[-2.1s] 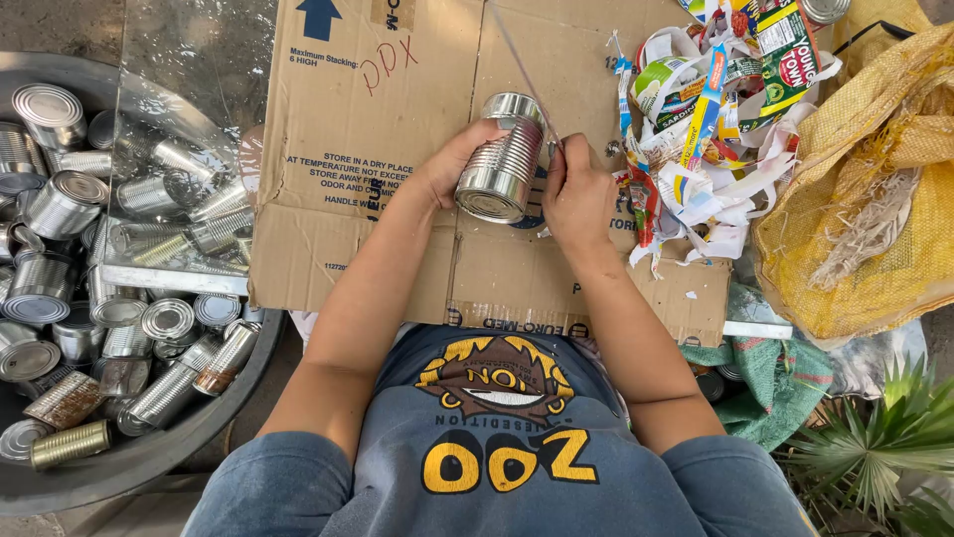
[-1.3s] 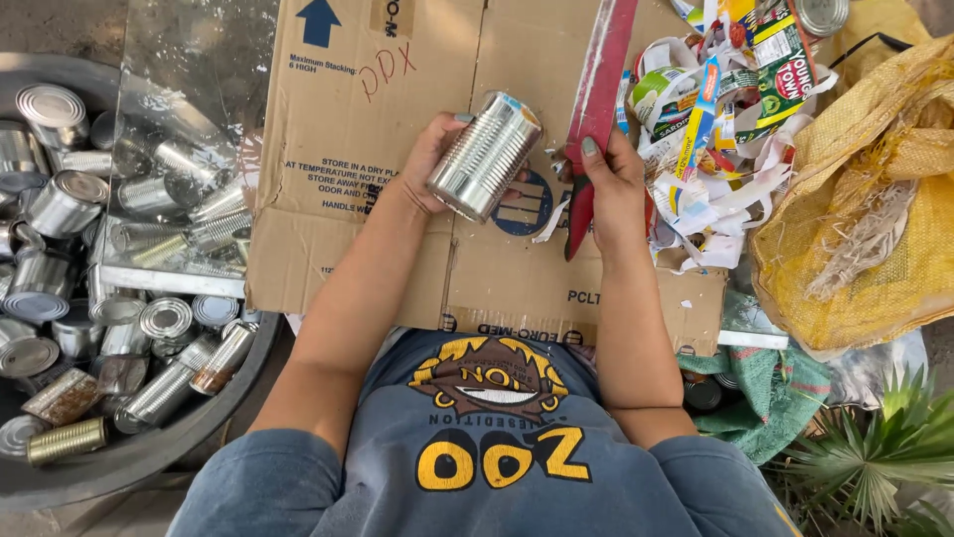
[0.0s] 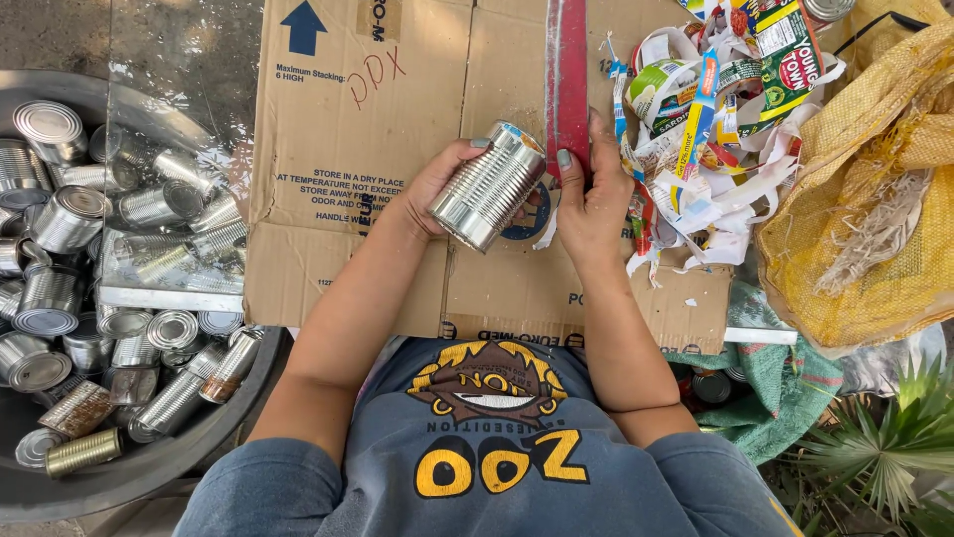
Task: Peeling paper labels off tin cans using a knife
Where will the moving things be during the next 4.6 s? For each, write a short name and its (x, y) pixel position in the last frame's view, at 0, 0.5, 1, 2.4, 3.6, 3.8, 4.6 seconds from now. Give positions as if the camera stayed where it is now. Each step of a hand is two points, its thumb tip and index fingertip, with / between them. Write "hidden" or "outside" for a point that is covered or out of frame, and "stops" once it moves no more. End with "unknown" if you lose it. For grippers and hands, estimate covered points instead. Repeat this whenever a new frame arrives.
silver ribbed tin can: (487, 186) (487, 188) (490, 194) (491, 194) (513, 202) stops
red-bladed knife: (568, 110) (564, 112) (559, 120) (564, 120) (558, 108) (560, 111) (551, 124)
left hand: (482, 137)/(521, 162) (486, 143)/(518, 169) (486, 146)/(526, 175) (492, 154)/(513, 174) (498, 171)/(526, 180) (500, 170)/(528, 181) (510, 183)/(530, 191)
right hand: (572, 151)/(592, 107) (568, 152)/(586, 113) (567, 155)/(578, 107) (570, 157)/(582, 120) (533, 176)/(552, 116) (541, 174)/(548, 119) (540, 176)/(549, 136)

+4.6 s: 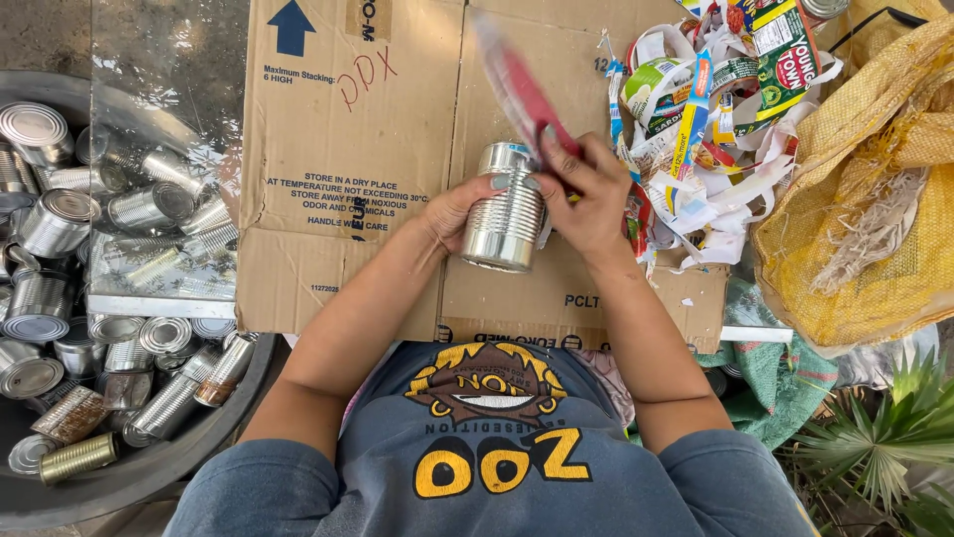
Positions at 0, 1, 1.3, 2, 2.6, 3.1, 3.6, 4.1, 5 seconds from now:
silver ribbed tin can: (504, 207) (514, 207) (498, 198) (485, 193) (516, 184) (502, 204) (503, 215) (520, 166) (514, 146)
red-bladed knife: (541, 122) (548, 133) (590, 124) (583, 218) (605, 107) (572, 113) (551, 129) (611, 119) (521, 155)
left hand: (502, 182)/(523, 190) (509, 193)/(528, 182) (479, 171)/(502, 162) (474, 171)/(491, 172) (488, 175)/(508, 133) (485, 143)/(517, 169) (499, 154)/(513, 176) (497, 194)/(512, 154) (491, 145)/(516, 135)
right hand: (531, 176)/(539, 135) (544, 174)/(546, 142) (598, 183)/(601, 149) (594, 242)/(584, 220) (586, 167)/(607, 107) (552, 168)/(569, 105) (525, 194)/(553, 128) (567, 165)/(615, 109) (504, 212)/(516, 163)

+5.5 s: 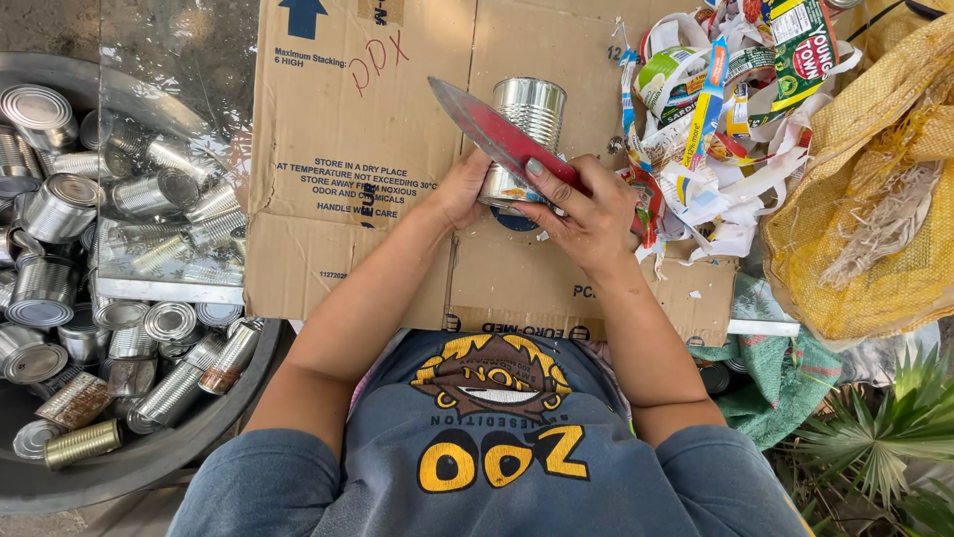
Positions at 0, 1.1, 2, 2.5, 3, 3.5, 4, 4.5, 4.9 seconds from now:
left hand: (500, 142)/(519, 142) (501, 136)/(520, 141) (518, 129)/(537, 131) (513, 145)/(525, 137) (520, 136)/(531, 128) (519, 138)/(528, 125) (516, 140)/(526, 130) (522, 131)/(526, 121) (514, 132)/(526, 130)

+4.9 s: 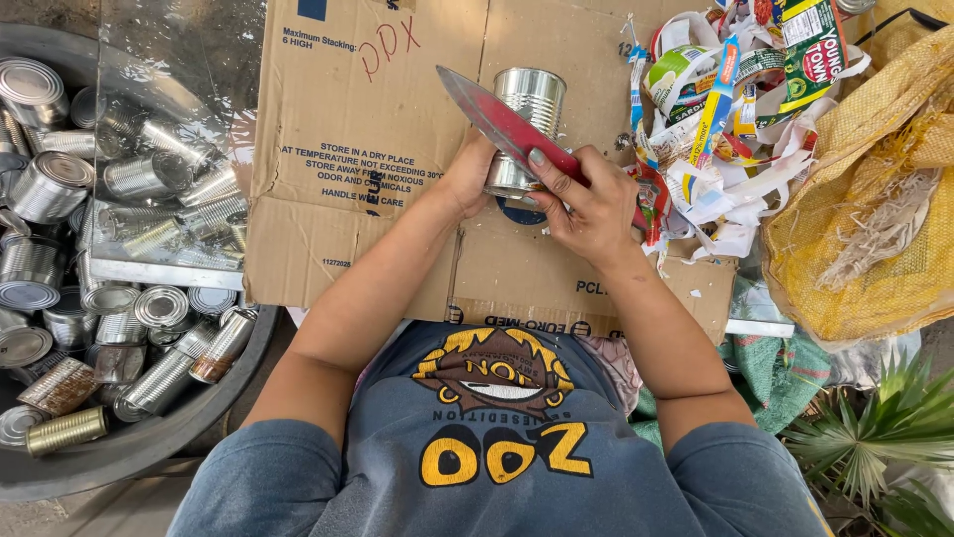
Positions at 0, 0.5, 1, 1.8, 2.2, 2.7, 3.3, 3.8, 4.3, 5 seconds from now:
red-bladed knife: (534, 148) (537, 144) (533, 145) (529, 144) (530, 157) (527, 152) (558, 127) (530, 143) (529, 135) (525, 132)
left hand: (519, 126)/(529, 124) (528, 131)/(532, 126) (526, 127)/(534, 118) (540, 126)/(533, 125) (536, 117)/(525, 119) (539, 116)/(531, 115) (515, 112)/(538, 121) (503, 118)/(526, 127) stops
right hand: (532, 189)/(528, 156) (533, 191)/(527, 154) (534, 188)/(527, 156) (538, 184)/(525, 157) (533, 189)/(521, 164) (539, 186)/(523, 161) (539, 199)/(557, 141) (525, 186)/(526, 154) (522, 185)/(523, 148) (525, 178)/(521, 145)

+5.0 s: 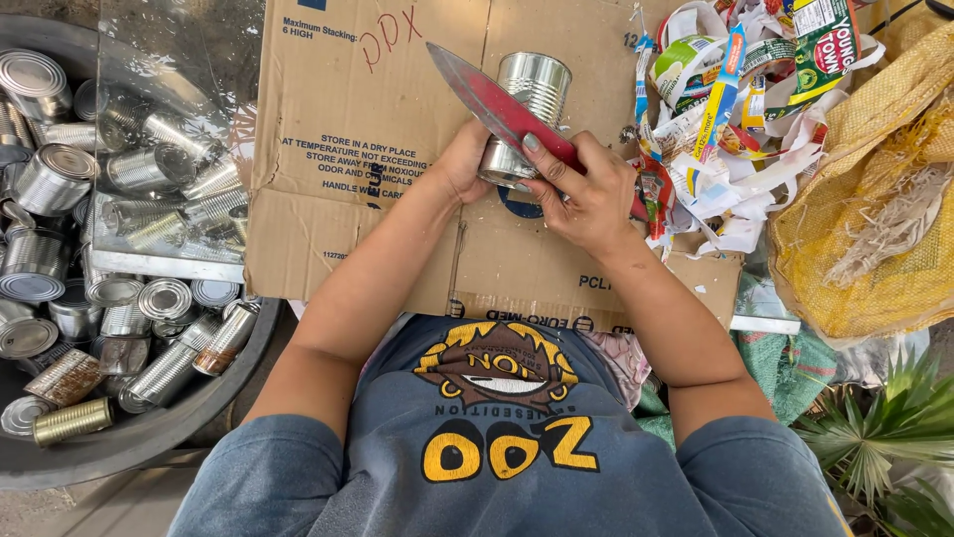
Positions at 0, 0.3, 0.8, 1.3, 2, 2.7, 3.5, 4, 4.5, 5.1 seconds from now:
right hand: (526, 174)/(522, 140) (522, 177)/(516, 145) (523, 177)/(526, 135) (524, 180)/(521, 145) (518, 183)/(526, 149) (514, 177)/(512, 148) (510, 176)/(512, 140) (511, 188)/(524, 137) (517, 179)/(510, 150) (519, 183)/(518, 147)

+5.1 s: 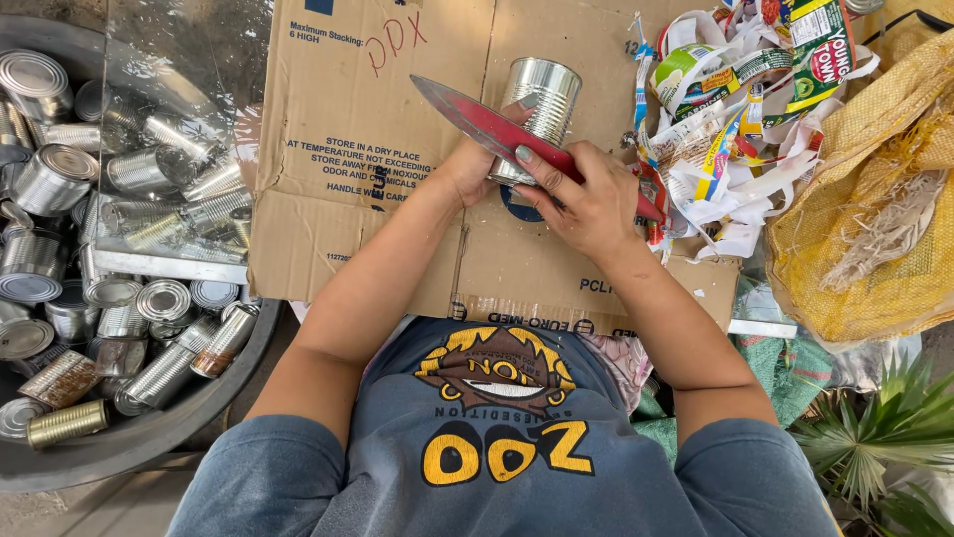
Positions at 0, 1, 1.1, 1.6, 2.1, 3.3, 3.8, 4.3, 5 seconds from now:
silver ribbed tin can: (534, 124) (496, 83) (487, 78) (490, 85) (508, 88) (508, 97) (516, 74) (514, 106) (519, 115)
red-bladed knife: (520, 145) (602, 74) (607, 58) (616, 96) (633, 112) (633, 112) (614, 108) (601, 76) (528, 117)
left hand: (523, 110)/(544, 118) (480, 84)/(508, 72) (465, 79)/(493, 66) (484, 122)/(509, 65) (512, 138)/(504, 84) (491, 157)/(511, 47) (489, 75)/(531, 53) (489, 86)/(528, 89) (486, 104)/(517, 110)
right hand: (521, 185)/(520, 150) (581, 139)/(597, 97) (621, 120)/(613, 73) (625, 121)/(641, 78) (525, 160)/(572, 91) (567, 148)/(580, 127) (603, 141)/(632, 99) (612, 120)/(627, 68) (517, 167)/(517, 136)

